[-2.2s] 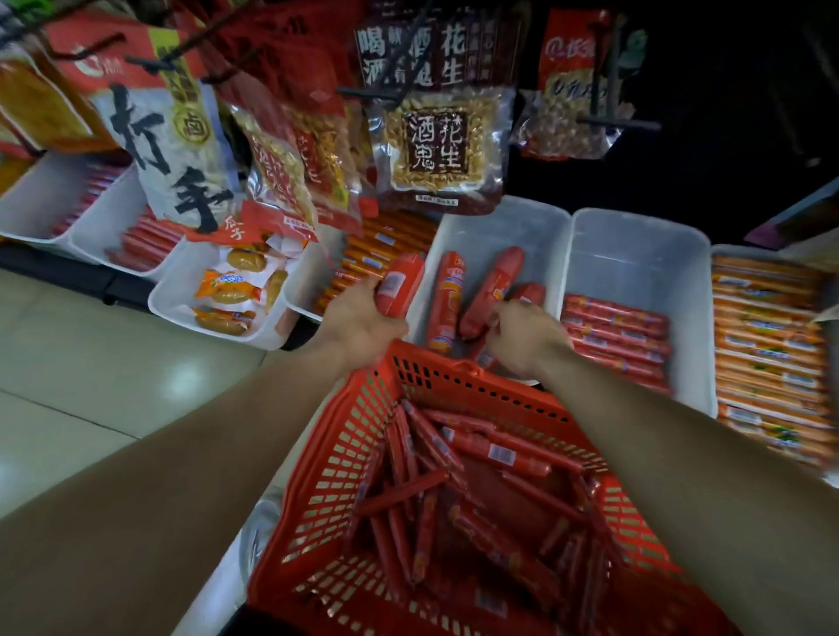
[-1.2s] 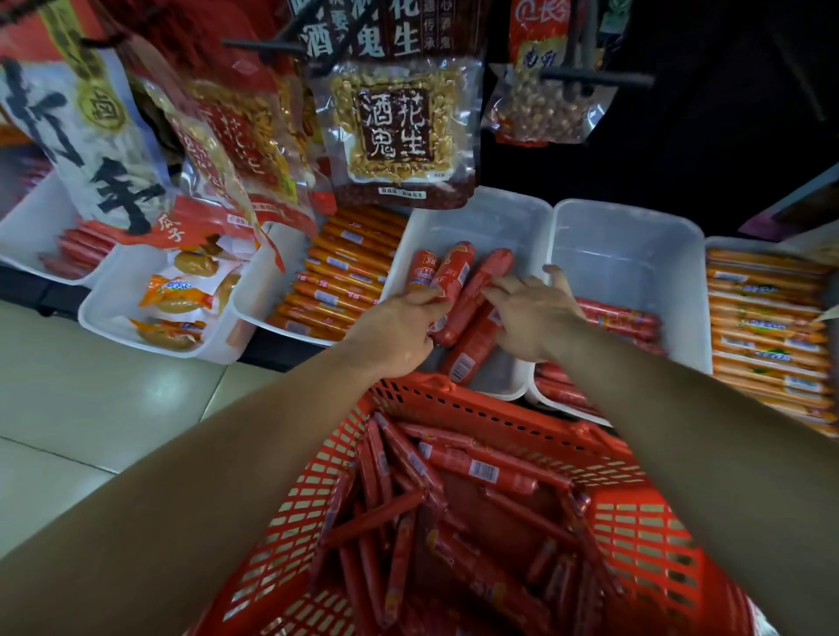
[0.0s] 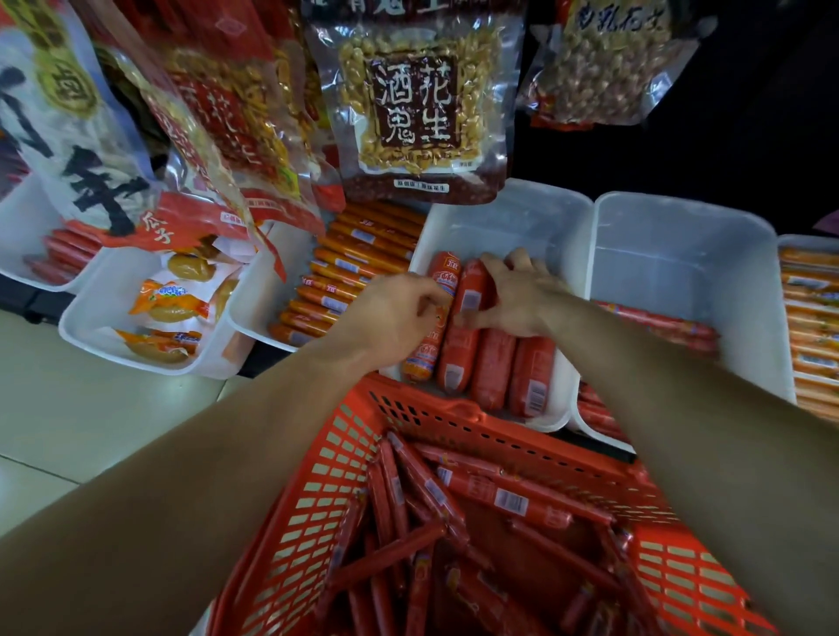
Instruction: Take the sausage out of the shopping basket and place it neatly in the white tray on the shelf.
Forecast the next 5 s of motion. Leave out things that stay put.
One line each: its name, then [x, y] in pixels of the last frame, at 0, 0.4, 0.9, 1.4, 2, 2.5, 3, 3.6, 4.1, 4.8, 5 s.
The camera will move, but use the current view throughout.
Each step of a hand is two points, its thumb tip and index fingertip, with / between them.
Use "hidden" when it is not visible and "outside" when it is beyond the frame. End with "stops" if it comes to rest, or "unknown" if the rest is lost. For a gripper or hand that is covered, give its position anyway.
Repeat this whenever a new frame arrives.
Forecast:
thick red sausage: [496, 605] [496, 605] [496, 605] [485, 609] [535, 586] [539, 560] [528, 525] [521, 331] [518, 337] stops
pair of thin red sausages: hidden hidden hidden hidden hidden [467, 562] [415, 529] [396, 381] [645, 322] [646, 376] [646, 376]
left hand: [428, 305]/[446, 297] [432, 329]/[441, 320] outside/[425, 578] [434, 632]/[410, 572] [406, 590]/[403, 532] [444, 631]/[442, 562] outside/[382, 575] [399, 470]/[372, 421] [692, 389]/[653, 353] [644, 517]/[631, 460] outside/[479, 586]
right hand: [454, 320]/[482, 252] [487, 322]/[501, 285] outside/[542, 573] outside/[500, 598] outside/[549, 580] [532, 604]/[551, 548] outside/[559, 543] [537, 382]/[554, 350] [819, 524]/[808, 493] [815, 565]/[795, 528] [641, 631]/[632, 586]

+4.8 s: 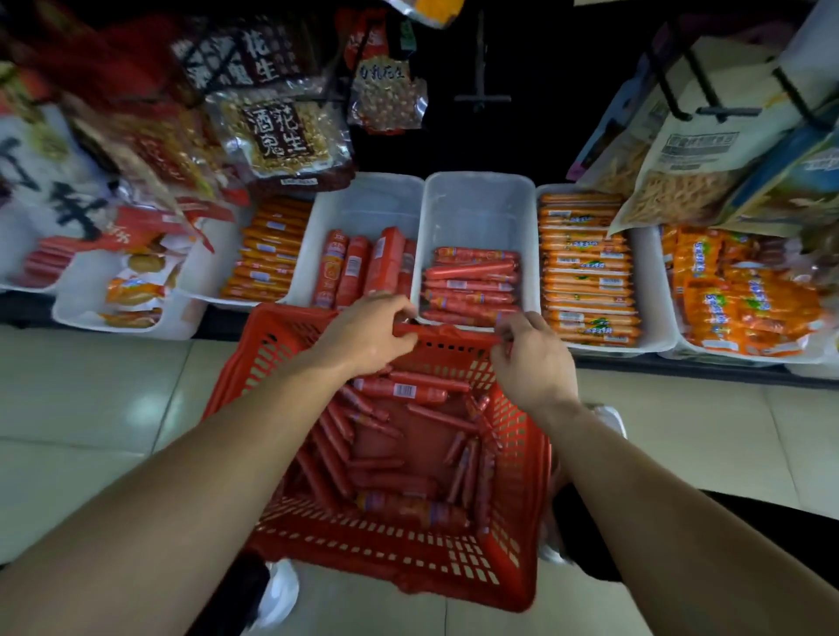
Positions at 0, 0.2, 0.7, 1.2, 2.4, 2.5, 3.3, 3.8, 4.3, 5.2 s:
bunch of thin red sausages: hidden hidden hidden [296, 441] [309, 458] [312, 458] [305, 450] [305, 446] [293, 434] [322, 307]
bunch of thin red sausages: hidden hidden hidden [322, 401] [335, 429] [336, 429] [334, 424] [331, 438] [336, 424] [463, 273]
left hand: [417, 337]/[415, 315] [350, 424]/[349, 404] [341, 433]/[313, 398] [323, 464]/[312, 453] [329, 488]/[287, 464] [329, 487]/[289, 467] [332, 465]/[327, 457] [317, 463]/[301, 453] [303, 459]/[289, 447] [313, 349]/[302, 312]
right hand: [503, 346]/[499, 333] [444, 413]/[446, 397] [418, 447]/[435, 407] [329, 420]/[342, 389] [337, 470]/[356, 436] [341, 475]/[357, 439] [336, 452]/[347, 433] [321, 475]/[324, 438] [339, 454]/[348, 423] [496, 315]/[489, 271]

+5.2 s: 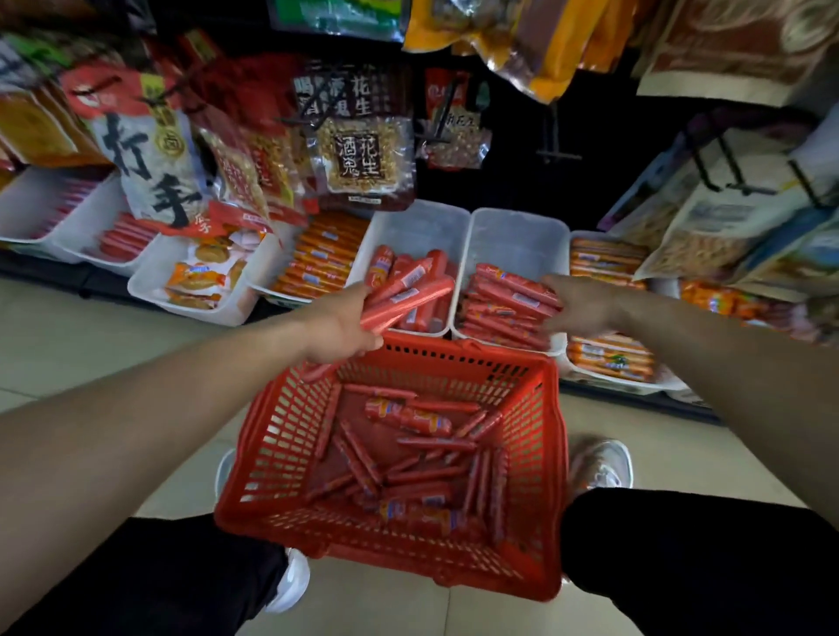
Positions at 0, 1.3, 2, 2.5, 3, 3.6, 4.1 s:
bunch of thin red sausages: [393, 304] [409, 306] [420, 324] [426, 315] [508, 301] [508, 305] [509, 311]
bunch of thin red sausages: [516, 291] [497, 323] [500, 318] [495, 322] [506, 326] stops
left hand: [382, 339]/[373, 307] [403, 325]/[399, 295] [414, 344]/[412, 312] [419, 333]/[418, 299] [490, 297]/[513, 280] [502, 307]/[501, 289] [523, 317]/[519, 281]
right hand: [537, 333]/[532, 295] [512, 330]/[509, 306] [521, 332]/[518, 318] [521, 318]/[519, 320] [567, 322]/[569, 314] [568, 316]/[572, 315] [565, 313]/[573, 313]

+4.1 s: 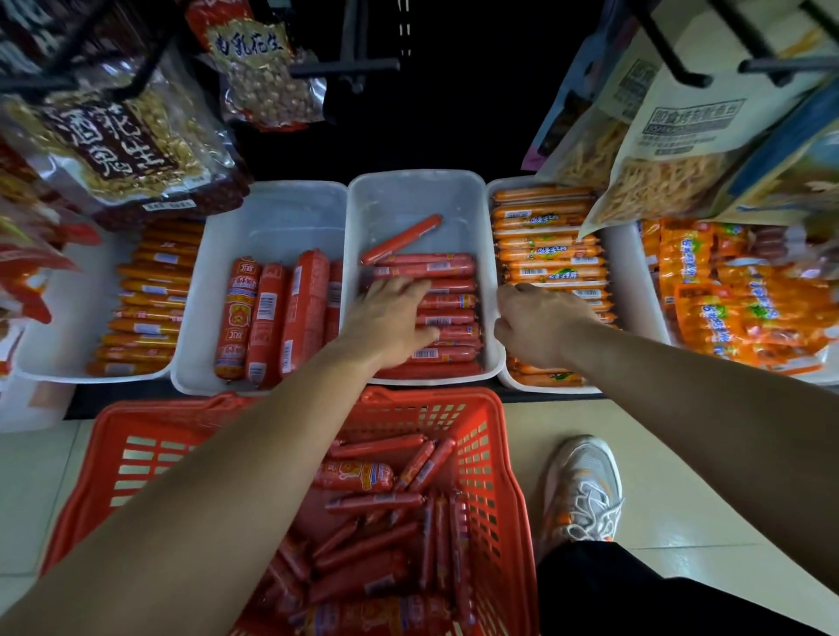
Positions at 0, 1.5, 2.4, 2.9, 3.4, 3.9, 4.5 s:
thick red sausage: [343, 476] [355, 467] [269, 514] [150, 451] [116, 398] [236, 280] [269, 311]
thick red sausage: [376, 616] [373, 606] [377, 514] [334, 394] [309, 298] [304, 307] [304, 307]
left hand: [440, 327]/[428, 274] [324, 511]/[318, 455] [204, 630]/[211, 571] outside outside [171, 332]/[148, 307] [138, 524]/[142, 506]
right hand: [495, 313]/[505, 308] outside/[371, 589] [357, 620]/[385, 553] [261, 529]/[318, 482] [217, 324]/[273, 317] [277, 359]/[288, 353] [300, 425]/[303, 428]

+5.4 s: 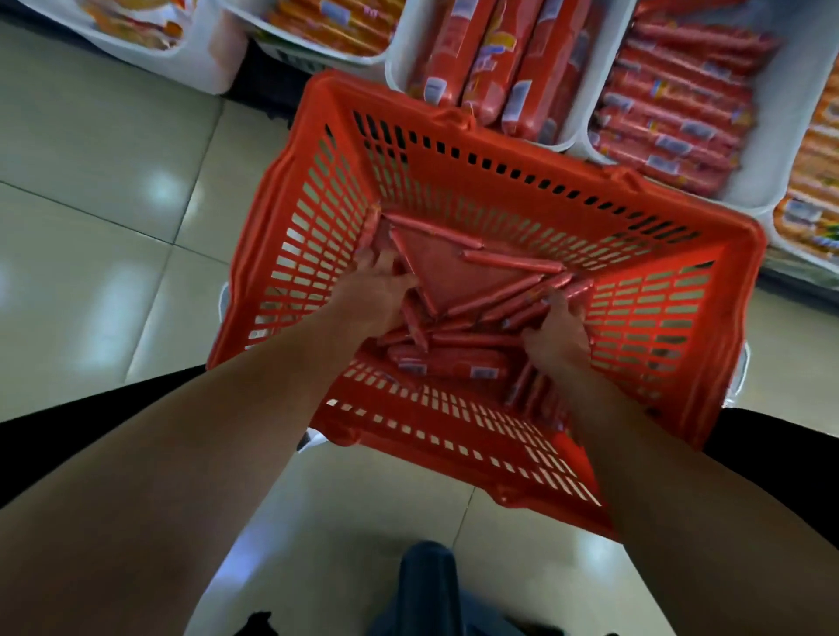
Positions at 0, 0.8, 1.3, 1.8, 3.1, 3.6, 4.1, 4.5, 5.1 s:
bunch of thin red sausages: [412, 302] [415, 303] [414, 303] [413, 310] [410, 304] [402, 313] [408, 304] [423, 301] [432, 309]
bunch of thin red sausages: [527, 291] [503, 289] [500, 292] [499, 295] [491, 297] [498, 300] [499, 281] [498, 282] [511, 292]
left hand: [414, 319]/[421, 276] [415, 316]/[423, 265] [411, 309]/[424, 261] [413, 317]/[403, 269] [417, 315]/[400, 281] [400, 339]/[390, 293] [423, 308]/[404, 283] [434, 342]/[412, 276] [428, 339]/[417, 282]
right hand: [524, 330]/[550, 290] [500, 316]/[518, 248] [503, 323]/[518, 246] [501, 328]/[521, 257] [488, 306]/[504, 284] [511, 339]/[509, 280] [502, 311]/[521, 277] [505, 314]/[521, 268] [489, 317]/[516, 282]

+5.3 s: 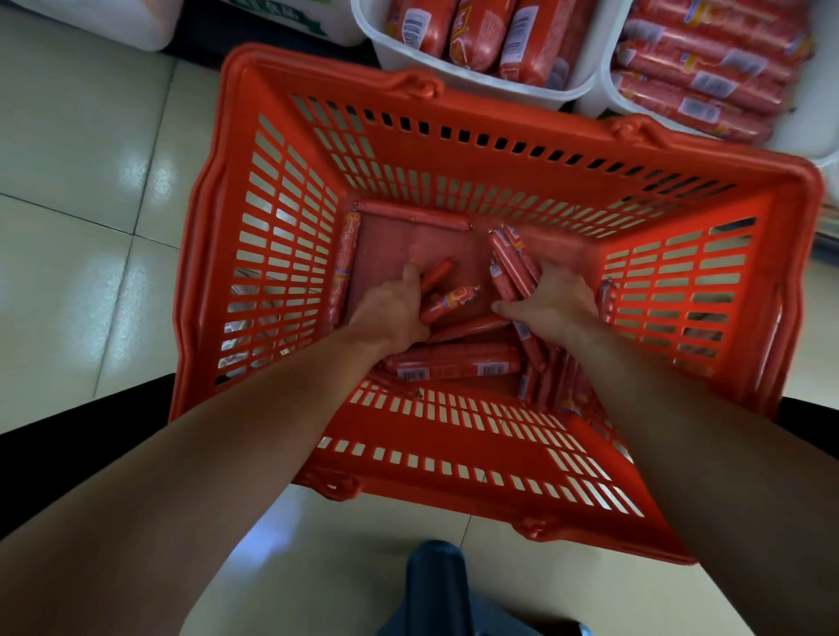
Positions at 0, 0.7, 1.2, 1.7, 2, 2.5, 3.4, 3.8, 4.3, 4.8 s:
bunch of thin red sausages: [430, 299] [420, 275] [392, 61] outside [446, 30] [419, 88] [764, 11] outside outside outside
bunch of thin red sausages: [519, 282] [525, 277] hidden hidden outside outside outside stops
left hand: [427, 331]/[415, 274] [446, 302]/[435, 244] [488, 208]/[412, 24] [651, 27]/outside [489, 136]/outside [460, 170]/[448, 34] [771, 55]/outside outside [809, 27]/outside [733, 134]/[771, 10]
right hand: [492, 304]/[526, 266] [486, 298]/[519, 275] [731, 273]/outside outside [810, 46]/outside [734, 81]/[768, 5] outside outside stops

